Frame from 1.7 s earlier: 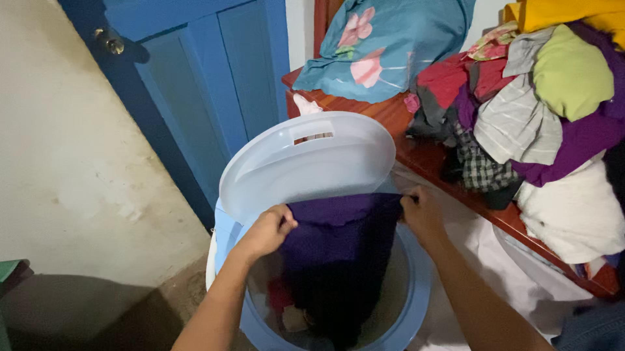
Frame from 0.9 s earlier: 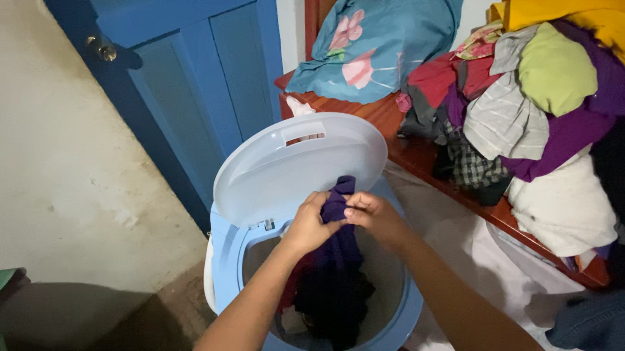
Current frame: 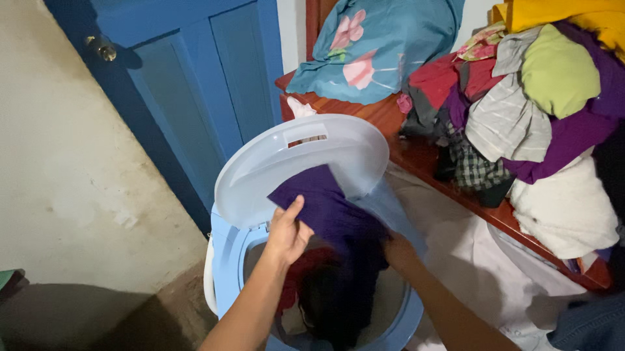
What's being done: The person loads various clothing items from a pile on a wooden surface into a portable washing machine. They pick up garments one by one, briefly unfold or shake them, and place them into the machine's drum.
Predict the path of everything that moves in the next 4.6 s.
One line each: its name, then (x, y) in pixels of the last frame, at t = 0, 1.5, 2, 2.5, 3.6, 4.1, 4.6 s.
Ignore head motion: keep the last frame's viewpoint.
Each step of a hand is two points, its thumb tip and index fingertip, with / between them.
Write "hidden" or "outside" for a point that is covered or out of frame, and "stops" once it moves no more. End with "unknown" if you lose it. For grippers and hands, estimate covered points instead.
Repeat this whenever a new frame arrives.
dark purple garment: (337, 222) (347, 254) (335, 281) stops
grey and white zebra-striped garment with purple trim: hidden hidden outside outside outside outside (551, 175)
left hand: (302, 195)/(312, 192) (319, 237)/(290, 213) (333, 219)/(310, 196) (371, 202)/(359, 186) (426, 187)/(413, 173) (435, 190)/(420, 174) (456, 206)/(447, 169)
right hand: (381, 232)/(382, 229) (366, 226)/(360, 216) (390, 203)/(385, 203) (499, 173)/(490, 171) (607, 161)/(623, 162) (551, 154)/(563, 143) (468, 174)/(465, 162)

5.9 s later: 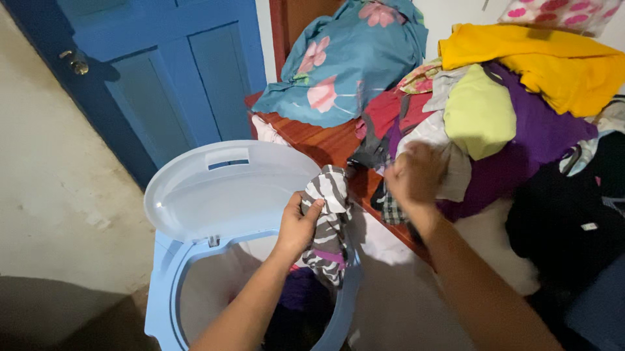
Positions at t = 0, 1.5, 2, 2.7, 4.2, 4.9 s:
grey and white zebra-striped garment with purple trim: (327, 222) (338, 207) (326, 215) (301, 234) (294, 233) (282, 237)
left hand: (323, 201)/(319, 197) (330, 194)/(326, 192) (321, 198)/(317, 195) (286, 213)/(298, 213) (306, 241)/(298, 222) (262, 207)/(276, 200)
right hand: (393, 167)/(401, 172) (399, 147)/(402, 98) (353, 188)/(346, 167) (307, 219)/(307, 213) (307, 234)/(301, 193) (308, 242)/(304, 197)

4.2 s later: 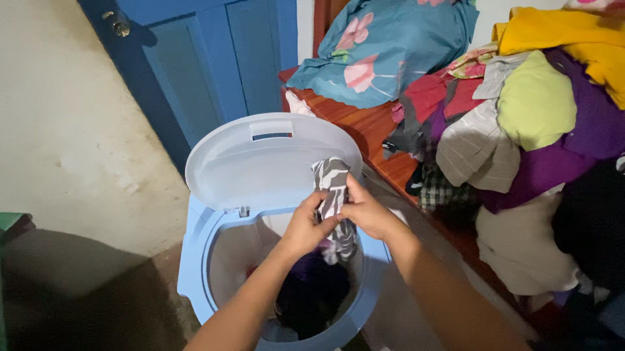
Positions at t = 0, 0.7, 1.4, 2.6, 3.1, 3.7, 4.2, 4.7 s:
grey and white zebra-striped garment with purple trim: (334, 207) (322, 211) (310, 247) (302, 244) (296, 253) (296, 261) (308, 250) (296, 254)
left hand: (339, 218)/(332, 199) (298, 181)/(311, 175) (307, 207)/(286, 198) (276, 251)/(277, 240) (282, 224)/(289, 218) (282, 224)/(294, 217) (277, 254)/(274, 249) (285, 223)/(292, 223)
right hand: (339, 211)/(335, 171) (339, 219)/(338, 175) (327, 208)/(324, 198) (334, 199)/(330, 202) (299, 245)/(316, 213) (326, 245)/(335, 239) (337, 215)/(329, 214) (307, 245)/(309, 224)

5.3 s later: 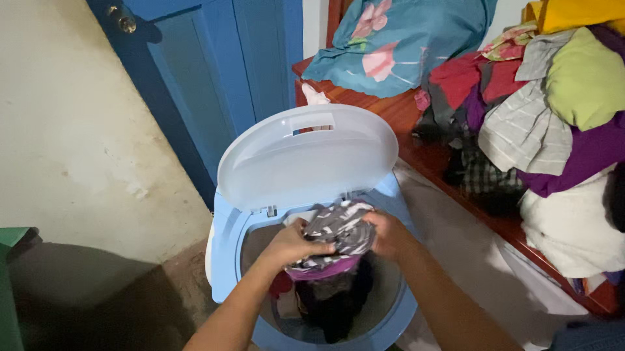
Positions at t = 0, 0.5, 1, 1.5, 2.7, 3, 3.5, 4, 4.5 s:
grey and white zebra-striped garment with purple trim: (334, 239) (348, 238) (335, 246) (343, 247) (334, 248) (334, 243) (341, 235) (348, 228) (344, 244)
left hand: (328, 248)/(304, 229) (335, 244)/(326, 226) (325, 226)/(329, 225) (339, 264)/(334, 240) (324, 211)/(344, 223) (319, 214)/(338, 226) (325, 253)/(310, 239) (301, 254)/(297, 252) (339, 228)/(339, 232)
right hand: (352, 236)/(352, 225) (374, 200)/(358, 199) (344, 261)/(345, 242) (355, 222)/(345, 215) (344, 252)/(341, 250) (343, 252)/(339, 218) (386, 198)/(379, 196) (414, 183)/(395, 185) (355, 218)/(358, 186)

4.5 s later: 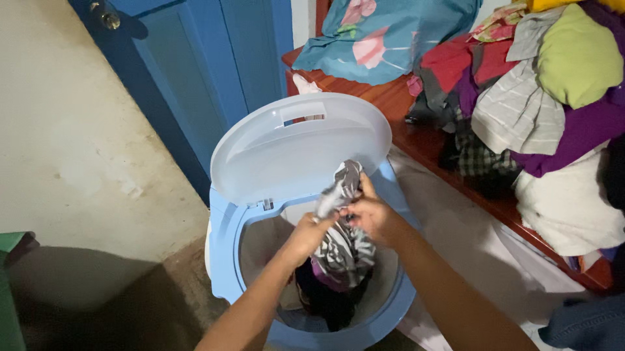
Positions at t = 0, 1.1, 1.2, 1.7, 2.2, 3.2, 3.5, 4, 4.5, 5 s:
grey and white zebra-striped garment with purple trim: (342, 232) (335, 230) (335, 222) (322, 236) (323, 226) (323, 227) (335, 224) (340, 224) (347, 219) (342, 221)
left hand: (336, 217)/(337, 220) (273, 223)/(273, 232) (266, 220)/(264, 229) (288, 200)/(305, 207) (321, 197)/(330, 200) (326, 192)/(329, 193) (330, 192)/(343, 192) (295, 210)/(306, 211) (303, 235)/(288, 221) (328, 233)/(325, 219)
right hand: (352, 205)/(354, 174) (425, 171)/(417, 168) (421, 177)/(418, 174) (361, 215)/(361, 208) (329, 258)/(322, 238) (349, 261)/(360, 203) (344, 249)/(364, 214) (394, 196)/(378, 202) (392, 188)/(372, 187) (380, 209)/(376, 203)

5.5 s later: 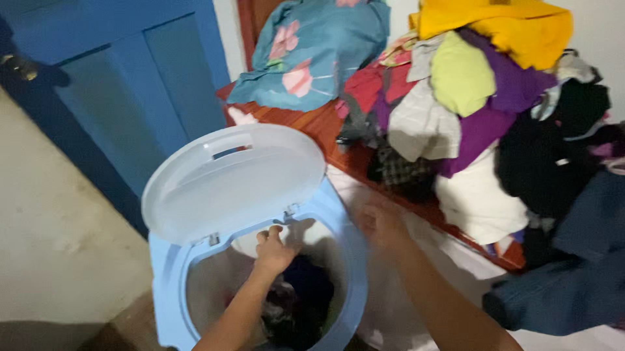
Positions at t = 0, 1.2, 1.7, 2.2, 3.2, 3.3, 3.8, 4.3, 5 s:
black and white printed garment: (571, 70) (566, 79) (561, 95) (551, 111) (531, 118) (523, 121) (498, 146) (475, 165) (477, 153)
left hand: (300, 246)/(279, 228) (381, 188)/(364, 166) (395, 189)/(387, 162) (459, 178)/(471, 127) (473, 142)/(470, 114) (471, 142)/(470, 114) (452, 146)/(465, 99) (439, 147)/(459, 94) (438, 152)/(447, 140)
right hand: (367, 206)/(367, 200) (488, 132)/(507, 120) (500, 134)/(508, 129) (506, 148)/(511, 144) (555, 143)/(564, 142) (549, 127)/(567, 125) (513, 175)/(508, 170) (497, 227)/(486, 214) (460, 203)/(454, 200)

